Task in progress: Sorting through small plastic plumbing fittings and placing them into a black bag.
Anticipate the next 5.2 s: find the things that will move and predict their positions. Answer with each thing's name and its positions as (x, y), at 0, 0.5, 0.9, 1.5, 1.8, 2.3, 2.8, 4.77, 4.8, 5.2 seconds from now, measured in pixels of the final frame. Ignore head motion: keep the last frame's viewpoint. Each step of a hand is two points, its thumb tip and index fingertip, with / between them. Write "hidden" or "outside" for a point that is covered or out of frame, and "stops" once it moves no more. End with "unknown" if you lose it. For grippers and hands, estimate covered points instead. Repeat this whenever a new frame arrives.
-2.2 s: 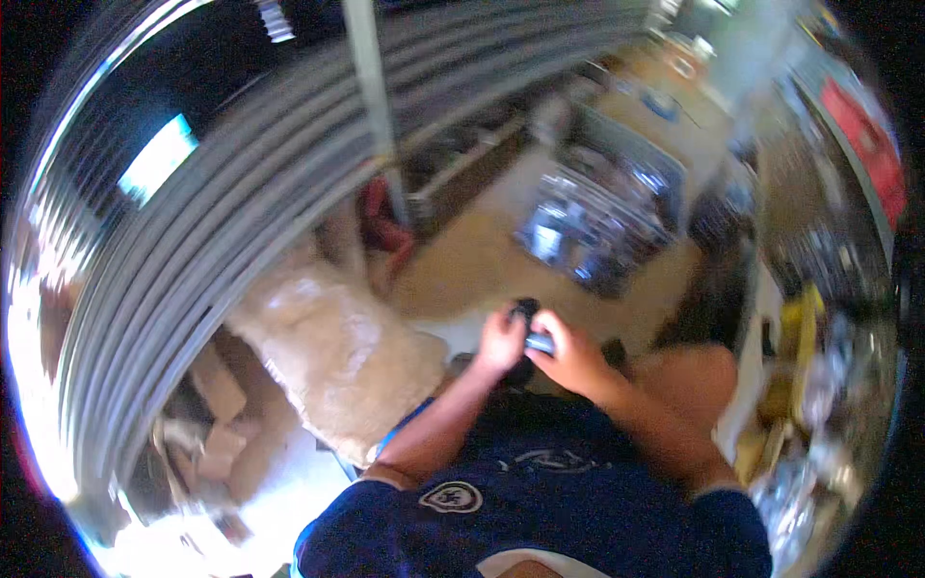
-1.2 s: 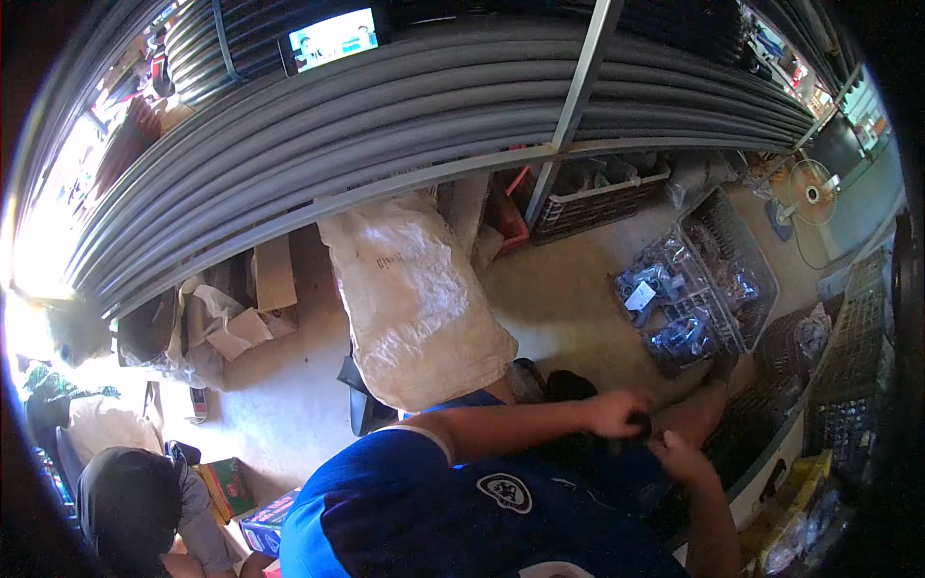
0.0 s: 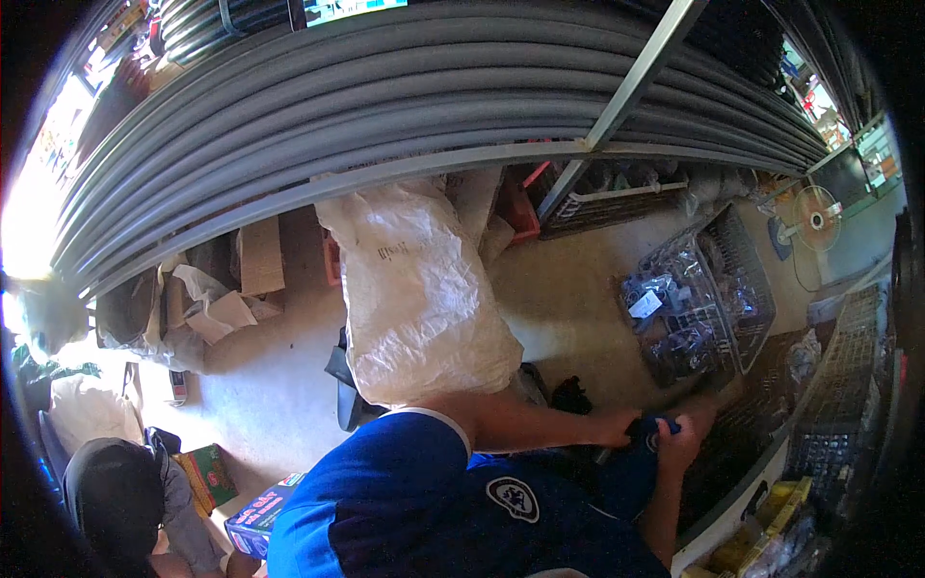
black cloth: (636, 431) (606, 401) (625, 434) (639, 399) (603, 368) (565, 358) (560, 348) (559, 350) (558, 351) (562, 362)
small grey plastic pipe fitting: hidden hidden hidden hidden (617, 365) (584, 363) (585, 357) (576, 369) (574, 370) (586, 365)
left hand: (625, 442)/(637, 421) (617, 408)/(618, 385) (626, 454)/(641, 438) (646, 406)/(652, 387) (621, 342)/(614, 335) (572, 340)/(567, 337) (563, 327)/(563, 333) (563, 329)/(570, 339) (562, 330)/(564, 339) (565, 340)/(576, 355)
right hand: (662, 419)/(678, 425) (673, 417)/(683, 424) (683, 418)/(691, 427) (694, 417)/(702, 414) (646, 372)/(648, 363) (577, 373)/(583, 357) (583, 368)/(592, 352) (558, 372)/(568, 356) (554, 375)/(565, 357) (576, 372)/(589, 358)

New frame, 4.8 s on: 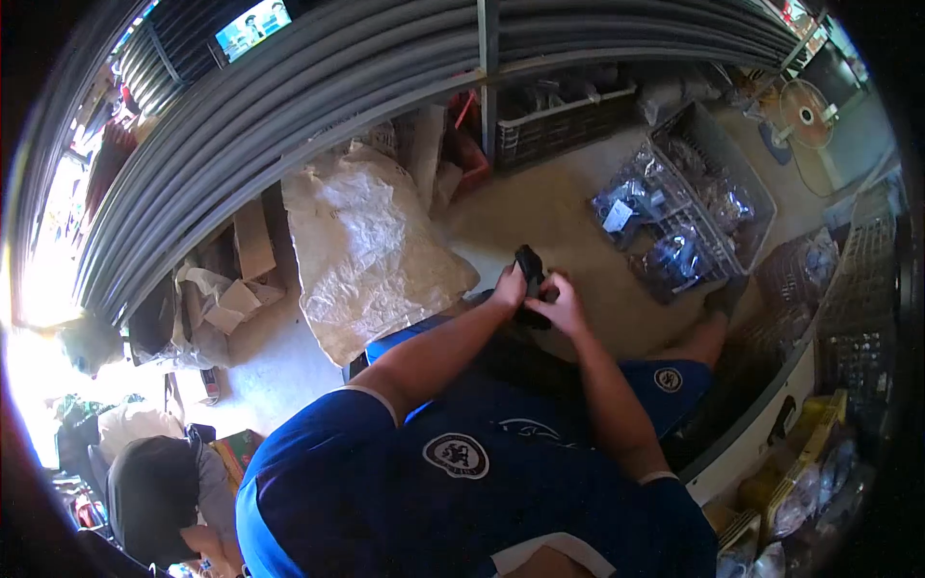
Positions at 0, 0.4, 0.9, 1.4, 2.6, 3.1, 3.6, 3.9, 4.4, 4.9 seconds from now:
black cloth: (530, 279) (537, 290) (538, 293) (526, 291) (529, 283) (524, 307) (532, 293) (537, 284) (518, 252) (519, 251)
small grey plastic pipe fitting: (549, 295) (554, 286) (555, 287) (545, 283) (724, 226) hidden hidden hidden hidden hidden
clear plastic bag: (730, 205) (730, 205) (730, 205) (730, 205) (730, 205) (730, 205) (719, 204) (746, 164) (589, 232) (556, 280)
bunch of grey plastic elbow fittings: hidden hidden hidden hidden hidden hidden hidden (760, 181) (609, 234) (557, 284)
left hand: (527, 255)/(537, 267) (535, 266)/(551, 281) (543, 270)/(548, 271) (524, 260)/(529, 266) (516, 261)/(539, 268) (508, 282)/(528, 292) (528, 281)/(544, 285) (522, 268)/(538, 265) (511, 233)/(527, 221) (526, 261)/(542, 248)
right hand: (527, 302)/(538, 284) (545, 294)/(556, 278) (552, 288)/(556, 281) (545, 286)/(549, 278) (718, 219)/(723, 222) (717, 248)/(726, 253) (740, 221)/(748, 221) (764, 209)/(782, 210) (623, 258)/(649, 243) (596, 277)/(575, 282)

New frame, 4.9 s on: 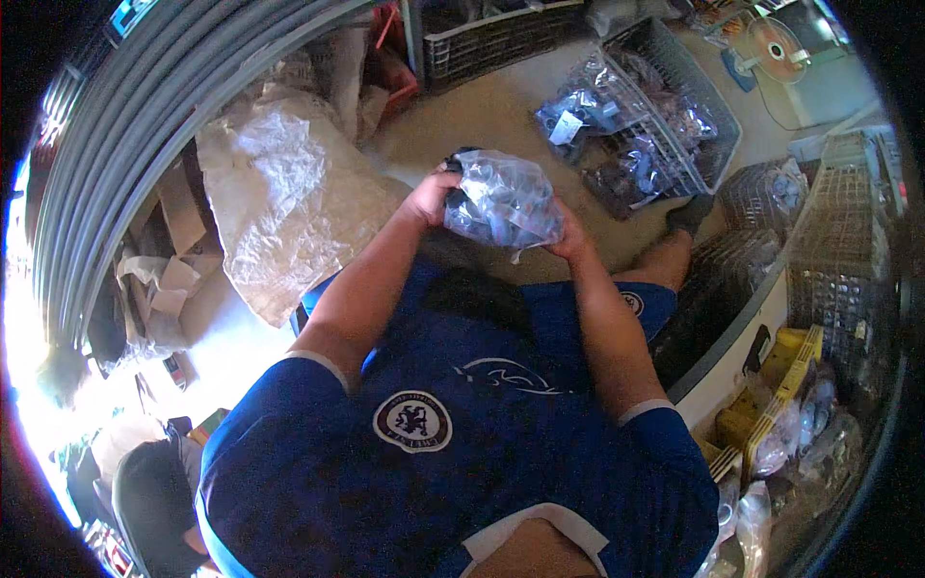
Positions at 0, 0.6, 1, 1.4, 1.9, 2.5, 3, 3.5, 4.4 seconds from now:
black cloth: (457, 171) (451, 193) (451, 195) (454, 191) (472, 188) (466, 188) (471, 178) (456, 178) (481, 190)
clear plastic bag: (502, 199) (527, 210) (523, 206) (540, 199) (559, 203) (581, 197) (551, 181) stops
left hand: (466, 181)/(483, 166) (445, 183)/(441, 167) (449, 185)/(442, 168) (452, 183)/(442, 159) (481, 179)/(474, 163) (480, 172)/(461, 160) (478, 158)/(477, 152) (486, 161)/(466, 156) (540, 218)/(532, 199)
right hand: (546, 194)/(524, 200) (562, 178)/(574, 175) (558, 177)/(568, 178) (574, 180)/(578, 174) (592, 181)/(595, 175) (622, 180)/(618, 177) (623, 175)/(599, 170) (625, 178)/(588, 165) (509, 193)/(512, 178)

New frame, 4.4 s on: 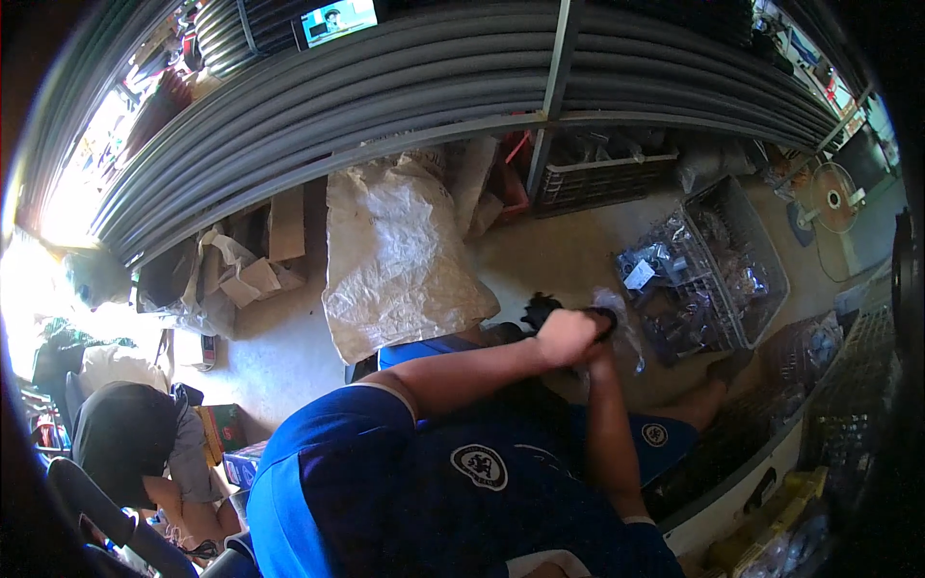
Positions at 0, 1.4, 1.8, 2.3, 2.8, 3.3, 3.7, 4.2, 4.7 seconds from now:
black cloth: (556, 314) (611, 372) (612, 374) (612, 373) (592, 330) (531, 287) (527, 277) (530, 285) (532, 287)
clear plastic bag: (619, 324) (608, 334) (613, 331) (614, 330) (599, 308) (573, 296) (603, 234) (634, 198) (625, 203)
left hand: (598, 349)/(596, 331) (599, 396)/(610, 377) (601, 396)/(609, 378) (603, 395)/(612, 375) (591, 349)/(590, 332) (541, 273)/(533, 270) (526, 237)/(524, 250) (532, 249)/(532, 258) (535, 255)/(535, 266)
right hand: (576, 322)/(582, 309) (604, 308)/(606, 298) (609, 306)/(610, 296) (620, 303)/(621, 293) (589, 308)/(583, 299) (566, 342)/(576, 327) (616, 252)/(621, 256) (642, 201)/(647, 207) (635, 198)/(641, 205)

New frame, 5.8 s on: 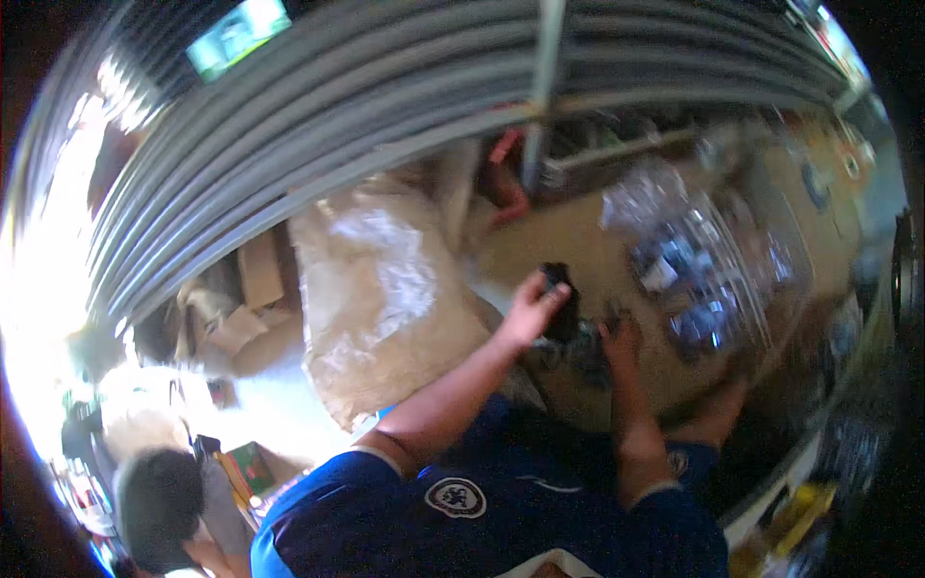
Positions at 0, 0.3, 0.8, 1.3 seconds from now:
black cloth: (561, 303) (570, 294) (572, 300) (608, 326)
grey plastic elbow fitting: (614, 314) (614, 314) (626, 311) (634, 376)
left hand: (565, 287)/(558, 278) (558, 292)/(573, 277) (566, 295)/(573, 284) (616, 359)/(622, 319)
right hand: (602, 327)/(622, 308) (612, 319)/(625, 302) (617, 336)/(624, 320) (653, 361)/(647, 342)

